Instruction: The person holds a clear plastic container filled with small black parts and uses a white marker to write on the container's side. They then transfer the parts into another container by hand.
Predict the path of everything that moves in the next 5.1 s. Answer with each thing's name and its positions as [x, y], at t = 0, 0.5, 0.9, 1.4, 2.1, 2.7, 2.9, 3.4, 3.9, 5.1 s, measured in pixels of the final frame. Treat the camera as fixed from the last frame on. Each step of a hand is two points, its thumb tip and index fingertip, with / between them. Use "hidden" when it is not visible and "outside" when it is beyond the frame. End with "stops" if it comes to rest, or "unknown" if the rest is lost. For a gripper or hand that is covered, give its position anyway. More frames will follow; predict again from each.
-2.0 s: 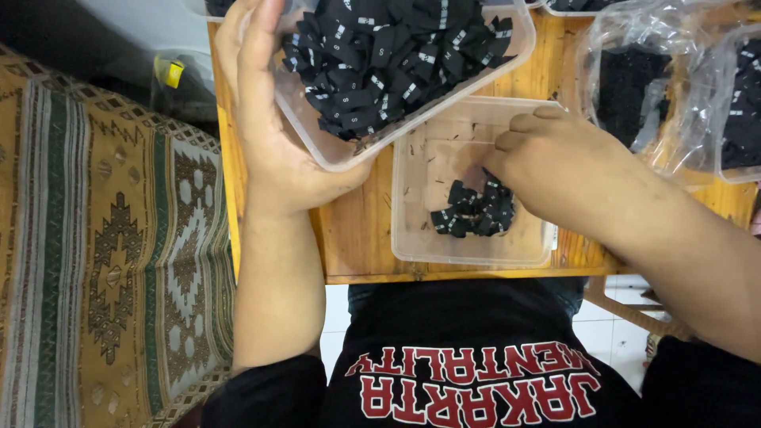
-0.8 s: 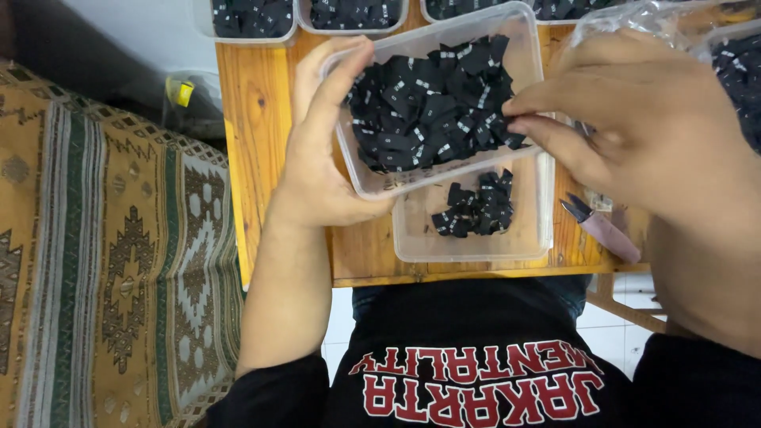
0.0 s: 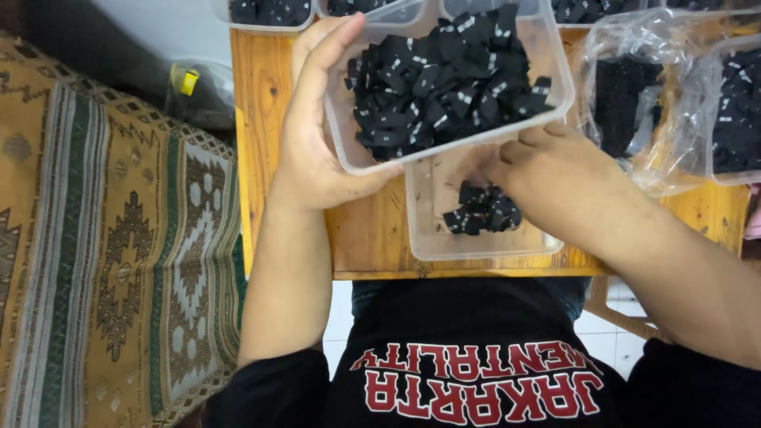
left hand: [405, 163]/[358, 22] [373, 174]/[352, 30] [399, 176]/[374, 29] [406, 179]/[383, 32] [395, 161]/[345, 21] [397, 165]/[353, 24] [402, 166]/[362, 23] [417, 173]/[389, 29] [408, 170]/[375, 26] [409, 164]/[369, 23]
right hand: [525, 181]/[493, 165] [524, 189]/[484, 177] [544, 216]/[532, 211] [552, 121]/[555, 130] [546, 193]/[501, 194] [511, 214]/[517, 211] [525, 215]/[507, 209] [545, 166]/[543, 149] [550, 155]/[562, 163] [513, 164]/[462, 172]

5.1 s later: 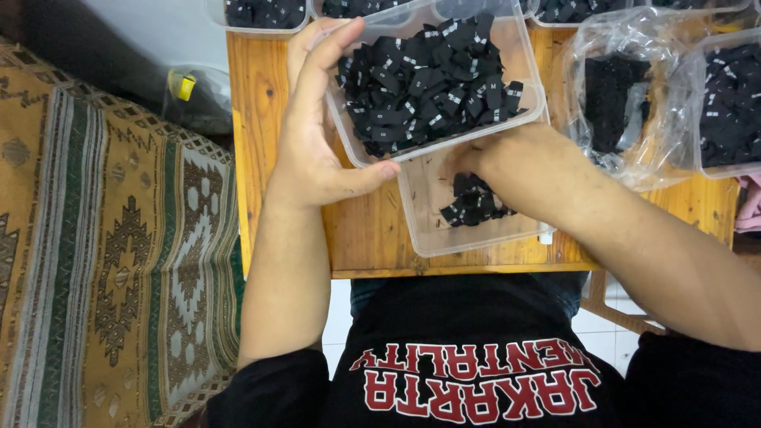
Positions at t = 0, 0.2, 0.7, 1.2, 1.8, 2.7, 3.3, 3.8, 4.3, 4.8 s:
clear plastic container full of black labels: [432, 78] [430, 79] [435, 77] [435, 74] [426, 78] [431, 74] [341, 45] [250, 47] [259, 34] [382, 63]
left hand: [399, 165]/[358, 28] [398, 165]/[359, 28] [402, 164]/[363, 33] [403, 161]/[364, 29] [400, 165]/[359, 32] [400, 160]/[355, 28] [316, 134]/[222, 3] [238, 128]/[113, 7] [253, 114]/[122, 4] [359, 145]/[256, 13]
right hand: [505, 166]/[456, 174] [494, 167]/[477, 161] [486, 192]/[476, 178] [475, 200]/[466, 189] [454, 164]/[442, 173] [495, 198]/[483, 189] [495, 181]/[475, 185] [464, 104]/[459, 109] outside [504, 183]/[477, 188]

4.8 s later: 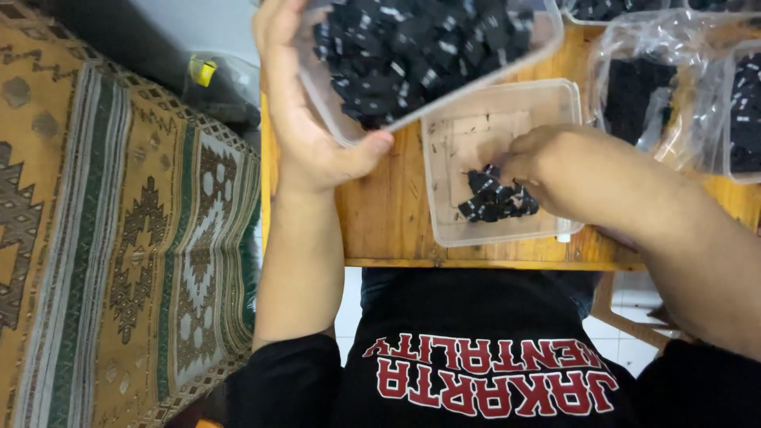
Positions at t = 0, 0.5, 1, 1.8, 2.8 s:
clear plastic container full of black labels: [422, 50] [464, 67] [471, 66] [497, 92] [475, 67]
left hand: [391, 133]/outside [425, 153]/[374, 8] [434, 150]/[386, 9] [459, 177]/[441, 42] [443, 156]/[401, 19]
right hand: [524, 182]/[496, 186] [527, 195]/[509, 198] [538, 205]/[497, 164] [570, 146]/[571, 154] [525, 178]/[480, 163]

